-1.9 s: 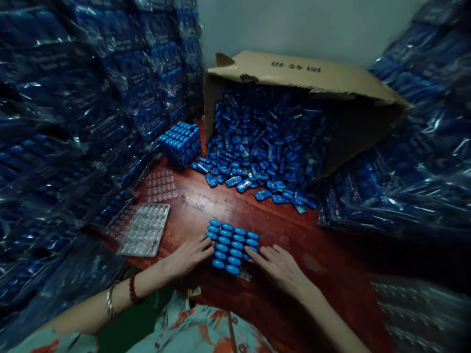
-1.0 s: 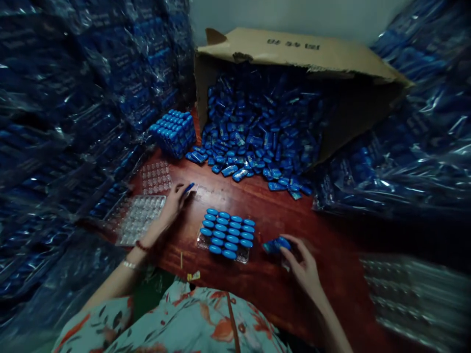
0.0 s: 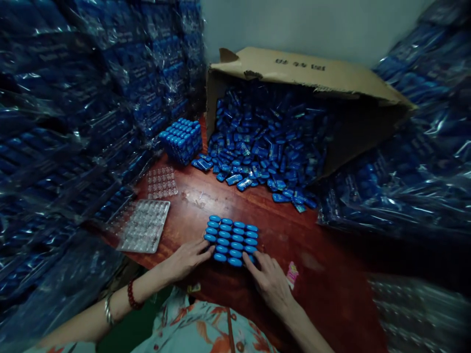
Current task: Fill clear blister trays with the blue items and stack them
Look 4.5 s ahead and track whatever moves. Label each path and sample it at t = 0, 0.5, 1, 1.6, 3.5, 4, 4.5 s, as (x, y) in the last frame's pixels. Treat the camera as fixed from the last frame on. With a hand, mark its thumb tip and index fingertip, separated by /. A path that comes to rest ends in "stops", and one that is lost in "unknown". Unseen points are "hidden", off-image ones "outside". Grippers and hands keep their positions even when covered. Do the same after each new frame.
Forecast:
clear blister tray of blue bottles: (231, 242) (231, 242) (231, 242) (231, 242) (230, 233) (180, 189) (194, 208)
small blue bottle: hidden hidden (228, 195) (174, 230) (212, 247) hidden hidden
small blue bottle: hidden hidden (267, 236) (256, 272) (249, 247) hidden hidden
left hand: (205, 259)/(218, 252) (232, 183)/(234, 179) (226, 198)/(226, 193) (171, 226)/(170, 225) (207, 230)/(207, 220) (167, 196)/(165, 192) (167, 186)/(164, 179)
right hand: (257, 267)/(244, 255) (251, 191)/(241, 182) (265, 240)/(267, 229) (258, 277)/(253, 266) (256, 241)/(254, 228) (202, 170)/(201, 167) (190, 132)/(191, 126)

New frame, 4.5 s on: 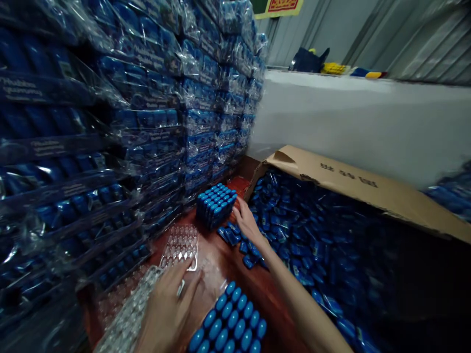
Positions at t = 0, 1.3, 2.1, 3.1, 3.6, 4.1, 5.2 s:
clear blister tray of blue bottles: (228, 329) (226, 345) (220, 193) (221, 189) stops
clear blister tray: (180, 247) (180, 247) (180, 247) outside outside stops
bunch of loose blue bottles: (269, 253) (269, 253) (269, 253) (269, 253) (270, 254) (270, 292) (269, 295)
right hand: (235, 206)/(235, 197) (255, 326)/(255, 306) (235, 179)/(239, 178) outside (294, 276)/(296, 262) (286, 339)/(282, 317) (253, 249)/(253, 234)

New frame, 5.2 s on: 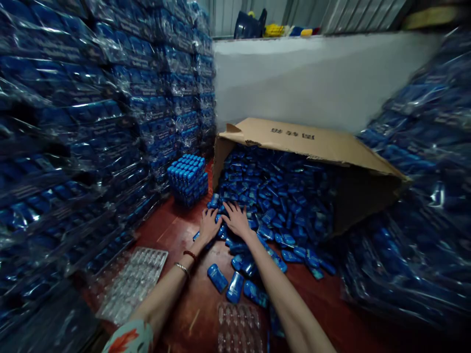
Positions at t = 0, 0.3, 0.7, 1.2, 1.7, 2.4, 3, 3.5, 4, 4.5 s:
clear blister tray: (240, 331) (240, 331) (240, 331) (240, 331) (240, 331) outside outside outside outside outside
bunch of loose blue bottles: (237, 245) (236, 264) (252, 286) stops
small blue bottle: hidden hidden (218, 305) (218, 305) (217, 306) (218, 350) (216, 326) (219, 326) (213, 329) (225, 321)
small blue bottle: hidden hidden (238, 293) (238, 293) (235, 281) outside outside (244, 341) (244, 332) (243, 324)
left hand: (220, 216)/(217, 209) (222, 234)/(220, 224) (206, 224)/(203, 214) (215, 284)/(217, 281) (215, 317)/(219, 295) outside (214, 328)/(215, 319) (216, 326)/(219, 312) (210, 337)/(218, 316) (221, 336)/(226, 312)
right hand: (223, 215)/(222, 204) (231, 236)/(228, 222) (282, 287)/(275, 276) outside/(260, 337) (235, 291)/(236, 266) outside outside (256, 348)/(242, 330) (250, 347)/(237, 327) (243, 331)/(238, 313)

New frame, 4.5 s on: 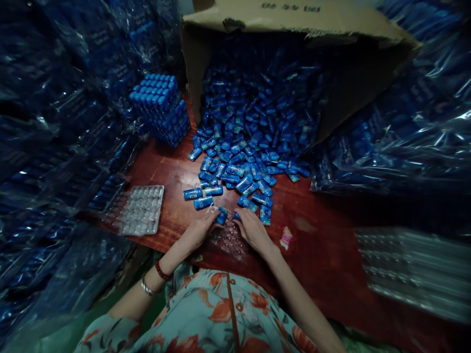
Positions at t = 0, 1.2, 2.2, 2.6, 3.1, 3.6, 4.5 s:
small blue bottle: (203, 203) (203, 203) (200, 218) (222, 220) stops
small blue bottle: (248, 204) (248, 204) (258, 225) (239, 223) stops
small blue bottle: (193, 194) (193, 194) (193, 194) (193, 194) (193, 194) (193, 191) (213, 225)
small blue bottle: hidden hidden (262, 198) (262, 198) (262, 198) (263, 201) (237, 231)
left hand: (220, 225)/(222, 212) (223, 210)/(231, 208) (195, 220)/(200, 213) (215, 225)/(224, 218) (220, 230)/(230, 224) (195, 194)/(188, 189) (208, 229)/(211, 221)
right hand: (236, 219)/(232, 211) (236, 216)/(229, 207) (259, 226)/(262, 219) (246, 228)/(238, 223) (241, 228)/(233, 222) (266, 203)/(267, 200) (243, 236)/(232, 231)

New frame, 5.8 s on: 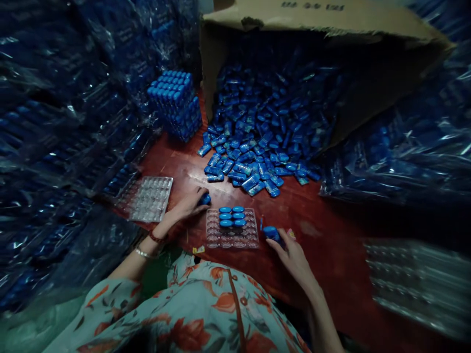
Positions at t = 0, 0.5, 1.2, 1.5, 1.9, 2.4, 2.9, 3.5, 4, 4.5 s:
clear blister tray: (232, 227) (232, 227) (232, 227) (231, 228) (232, 226) (232, 226) (233, 224) (230, 223) (229, 218) (235, 211)
small blue bottle: (225, 210) (225, 210) (225, 210) (226, 210) (235, 206) (235, 206) (232, 205) (230, 202) (225, 201) (232, 192)
small blue bottle: (238, 209) (238, 209) (238, 209) (239, 210) (246, 213) (246, 213) (245, 209) (241, 208) (237, 202) (245, 194)
small blue bottle: (225, 217) (225, 217) (225, 217) (226, 215) (232, 211) (232, 211) (231, 211) (228, 208) (225, 207) (231, 198)
small blue bottle: (238, 216) (238, 216) (238, 216) (239, 217) (243, 219) (243, 219) (243, 215) (240, 214) (238, 208) (244, 200)
small blue bottle: (226, 224) (226, 224) (226, 224) (226, 222) (229, 216) (229, 216) (229, 216) (225, 214) (224, 213) (231, 204)
small blue bottle: (239, 223) (239, 223) (239, 223) (239, 224) (240, 225) (240, 225) (241, 221) (238, 220) (237, 214) (243, 206)
small blue bottle: (205, 199) (217, 230) (225, 233) (226, 232) (225, 222) (225, 222) (226, 222) (222, 220) (223, 220) (229, 210)
small blue bottle: (271, 233) (240, 232) (236, 234) (236, 234) (237, 230) (237, 230) (239, 228) (235, 226) (235, 221) (242, 213)
small blue bottle: (216, 178) (216, 178) (216, 178) (216, 178) (216, 178) (212, 189) (204, 199) (217, 228) (223, 228) (228, 216)
small blue bottle: hidden hidden hidden (255, 189) (257, 188) (263, 199) (239, 237) (240, 237) (233, 230) (241, 219)
left hand: (208, 205)/(208, 196) (213, 234)/(220, 225) (215, 235)/(226, 227) (221, 236)/(231, 229) (218, 200)/(221, 190) (209, 190)/(208, 189) (205, 205)/(206, 203) (212, 232)/(220, 228) (219, 235)/(227, 231) (234, 181)/(235, 184)
right hand: (268, 238)/(270, 236) (249, 237)/(241, 228) (246, 236)/(235, 229) (245, 239)/(234, 227) (257, 192)/(259, 184) (267, 202)/(270, 199) (243, 242)/(240, 234) (253, 250)/(243, 238) (234, 231)/(229, 229) (256, 185)/(260, 179)

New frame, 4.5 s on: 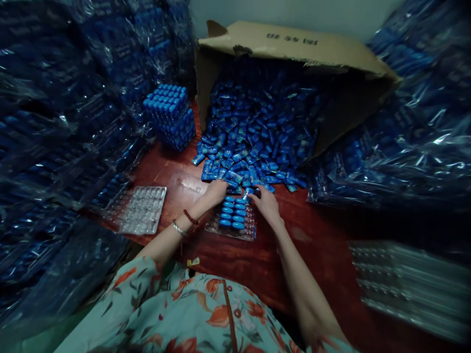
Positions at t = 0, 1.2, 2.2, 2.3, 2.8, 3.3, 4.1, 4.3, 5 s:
small blue bottle: (229, 183) hidden (221, 234) stops
small blue bottle: (249, 193) hidden (234, 237) stops
small blue bottle: hidden (230, 186) (227, 189) (227, 191) (204, 186) (208, 200) (214, 201) stops
small blue bottle: hidden (267, 196) (265, 205) (268, 212) (273, 226) (251, 206) (247, 206) stops
left hand: (228, 189)/(229, 192) (221, 241)/(227, 238) (223, 189)/(228, 189) (220, 189)/(227, 188) (209, 191)/(209, 181) (206, 202)/(209, 195) (206, 202)/(217, 198) (209, 205)/(220, 203) (204, 180)/(207, 174)
right hand: (250, 193)/(253, 187) (237, 241)/(229, 236) (267, 212)/(265, 203) (269, 215)/(269, 206) (269, 227)/(270, 219) (251, 209)/(248, 210) (254, 210)/(245, 204) (253, 212)/(243, 201) (238, 181)/(236, 177)

